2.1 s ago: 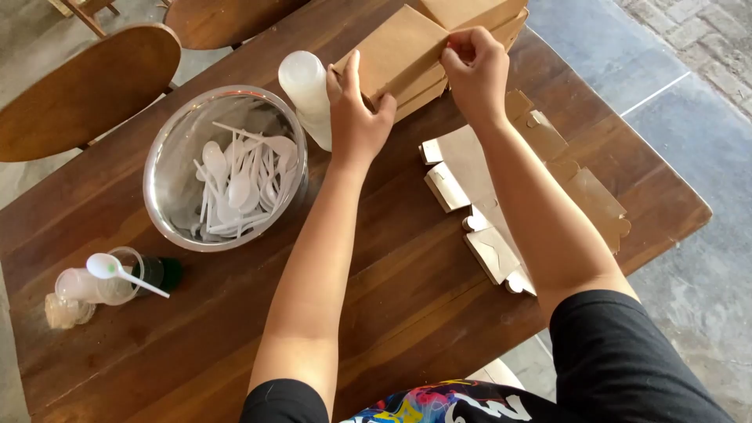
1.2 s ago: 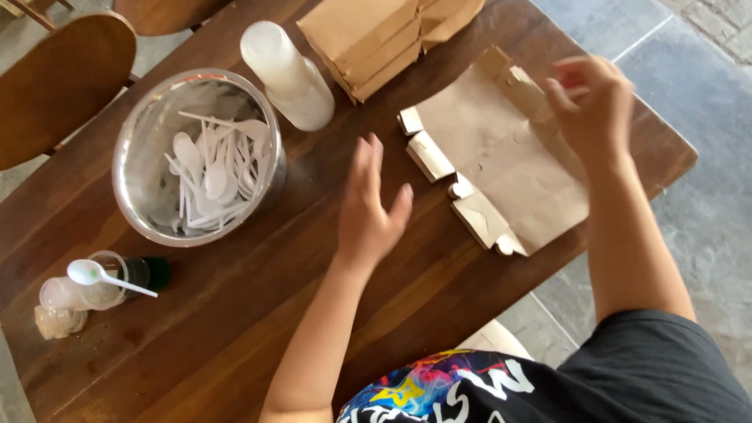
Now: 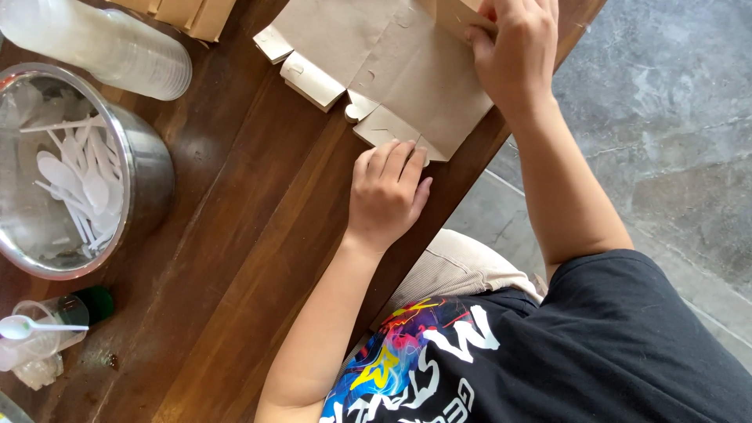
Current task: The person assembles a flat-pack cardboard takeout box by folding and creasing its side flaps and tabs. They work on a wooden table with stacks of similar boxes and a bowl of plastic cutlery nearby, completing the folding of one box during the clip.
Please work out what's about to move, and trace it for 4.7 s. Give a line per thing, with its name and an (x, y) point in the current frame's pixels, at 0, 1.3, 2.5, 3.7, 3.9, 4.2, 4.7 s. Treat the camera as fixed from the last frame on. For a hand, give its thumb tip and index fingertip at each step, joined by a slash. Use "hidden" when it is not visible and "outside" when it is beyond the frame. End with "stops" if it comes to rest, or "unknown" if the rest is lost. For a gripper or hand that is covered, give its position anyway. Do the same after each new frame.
flat brown cardboard takeout box blank: (385, 59) (256, 266) (232, 278) (230, 275) stops
left hand: (426, 174)/(422, 150) (285, 337)/(283, 315) (265, 364)/(255, 364) (278, 320)/(253, 312) (287, 315)/(256, 307) (289, 315)/(258, 307) (291, 314)/(262, 305)
right hand: (479, 30)/(491, 24) (326, 233)/(326, 236) (352, 202)/(349, 205) (304, 281)/(288, 274) (305, 277)/(289, 268) (286, 307)/(260, 291) (302, 268)/(269, 238)

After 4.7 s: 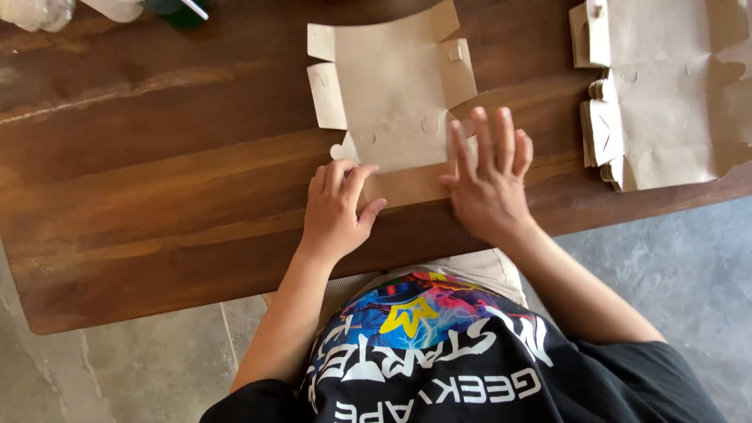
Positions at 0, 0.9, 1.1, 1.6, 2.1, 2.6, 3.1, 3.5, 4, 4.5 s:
right hand: (439, 172)/(456, 124) (381, 193)/(376, 149) (434, 180)/(434, 135) (402, 190)/(397, 145) (381, 195)/(375, 150) (412, 194)/(406, 142) (429, 188)/(434, 134) (446, 183)/(456, 130) (411, 196)/(411, 148) (394, 197)/(382, 152)

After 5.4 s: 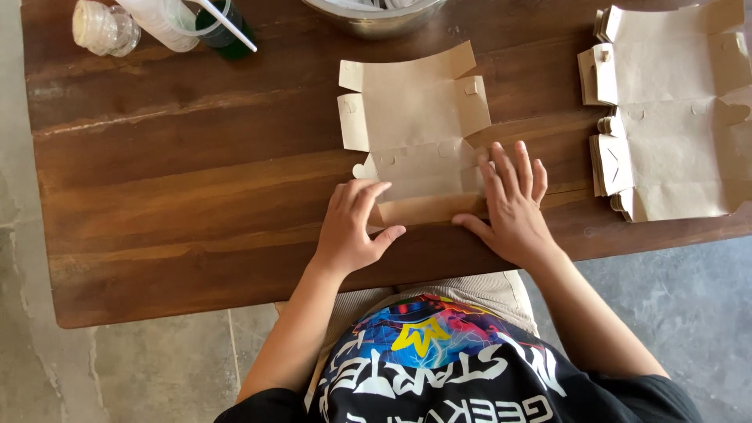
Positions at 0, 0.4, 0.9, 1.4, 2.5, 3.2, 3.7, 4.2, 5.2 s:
flat brown cardboard takeout box blank: (415, 143) (420, 155) (408, 168) (406, 167) (406, 167) (402, 164) stops
left hand: (399, 228)/(390, 187) (393, 234)/(382, 238) (382, 231)/(367, 192) (379, 203)/(338, 155) (364, 204)/(395, 186) (363, 207)/(394, 188) (363, 208)/(395, 186) (362, 206)/(395, 187) (363, 207)/(382, 198)
right hand: (449, 223)/(478, 157) (457, 236)/(458, 220) (467, 200)/(466, 171) (456, 179)/(471, 156) (444, 201)/(455, 149) (412, 204)/(415, 141) (443, 196)/(453, 136) (445, 196)/(454, 142) (379, 207)/(368, 162)

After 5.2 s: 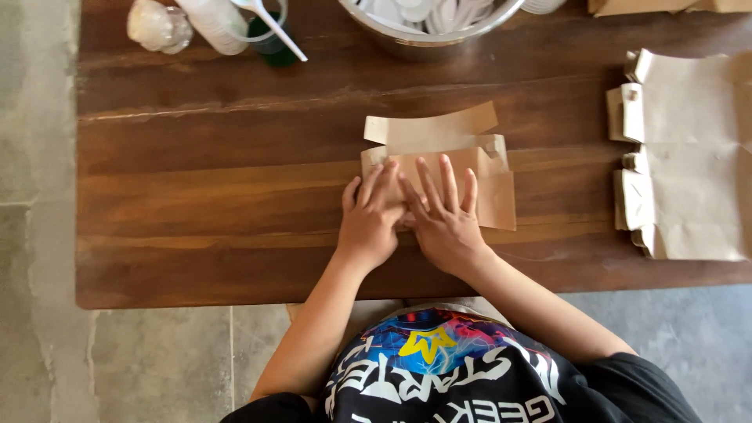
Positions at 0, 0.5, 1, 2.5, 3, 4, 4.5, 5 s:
flat brown cardboard takeout box blank: (435, 179) (434, 179) (433, 182) (432, 177) (436, 179) (437, 193) (442, 176) (442, 195)
left hand: (388, 219)/(408, 213) (384, 218)/(419, 205) (385, 218)/(420, 202) (384, 218)/(411, 208) (406, 197)/(409, 158) (398, 161)/(375, 113) (399, 123)/(397, 127) (400, 198)/(416, 189)
right hand: (404, 221)/(400, 176) (437, 224)/(444, 170) (474, 219)/(488, 169) (407, 223)/(413, 170) (451, 226)/(475, 146) (458, 275)/(438, 247) (406, 283)/(414, 199) (405, 278)/(420, 202)

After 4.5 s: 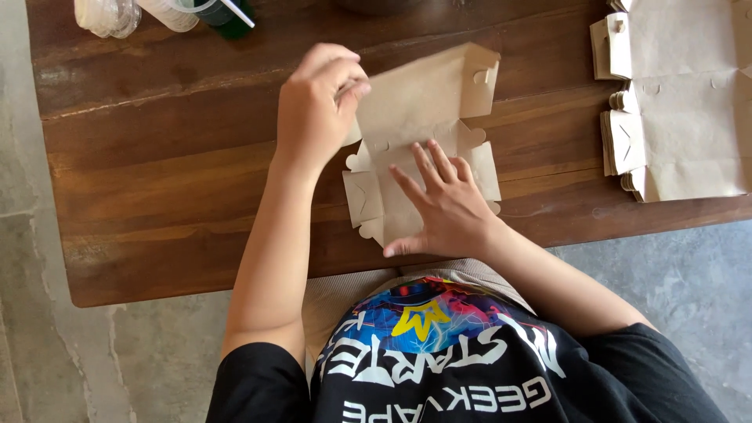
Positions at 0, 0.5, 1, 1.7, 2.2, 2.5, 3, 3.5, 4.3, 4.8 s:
flat brown cardboard takeout box blank: (414, 139) (418, 159) (418, 172) (418, 172) (419, 173) (422, 170) (421, 170) (424, 168) (417, 167) (417, 170)
left hand: (360, 84)/(358, 89) (373, 167)/(389, 155) (402, 179)/(394, 142) (415, 167)/(388, 130) (410, 176)/(387, 131) (412, 174)/(387, 127) (412, 174)/(384, 125) (414, 177)/(369, 128) stops
right hand: (387, 254)/(390, 167) (387, 249)/(397, 169) (408, 138)/(408, 89) (400, 111)/(411, 51) (398, 116)/(408, 53) (442, 106)/(459, 51) (435, 108)/(443, 50) (439, 106)/(453, 49) (380, 120)/(386, 60) (412, 111)/(420, 45)

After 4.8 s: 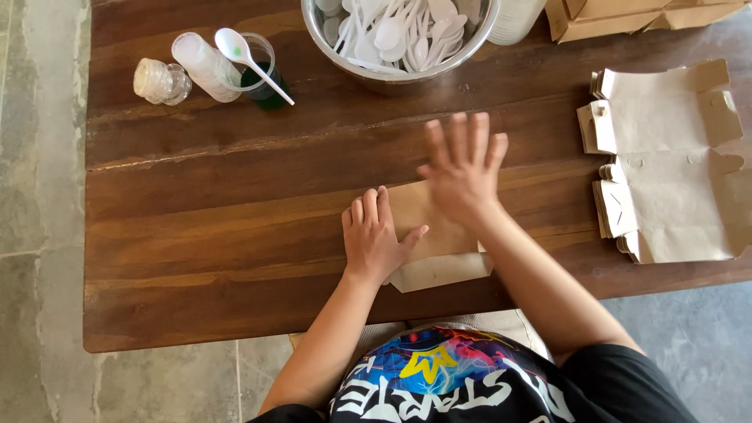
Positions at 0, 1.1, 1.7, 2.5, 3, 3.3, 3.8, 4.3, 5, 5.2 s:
left hand: (421, 235)/(383, 192) (422, 232)/(381, 190) (421, 255)/(390, 192) (390, 217)/(401, 196) (379, 158)/(381, 138) (380, 155)/(380, 145) (375, 169)/(382, 163) (405, 181)/(402, 152) (400, 162)/(393, 153) (399, 168)/(390, 153)
right hand: (423, 175)/(432, 123) (451, 166)/(467, 121) (457, 232)/(462, 157) (468, 207)/(452, 195) (448, 141)/(457, 140) (448, 142)/(441, 135) (444, 156)/(450, 162) (420, 174)/(417, 156) (407, 168)/(410, 156) (414, 161)/(422, 163)

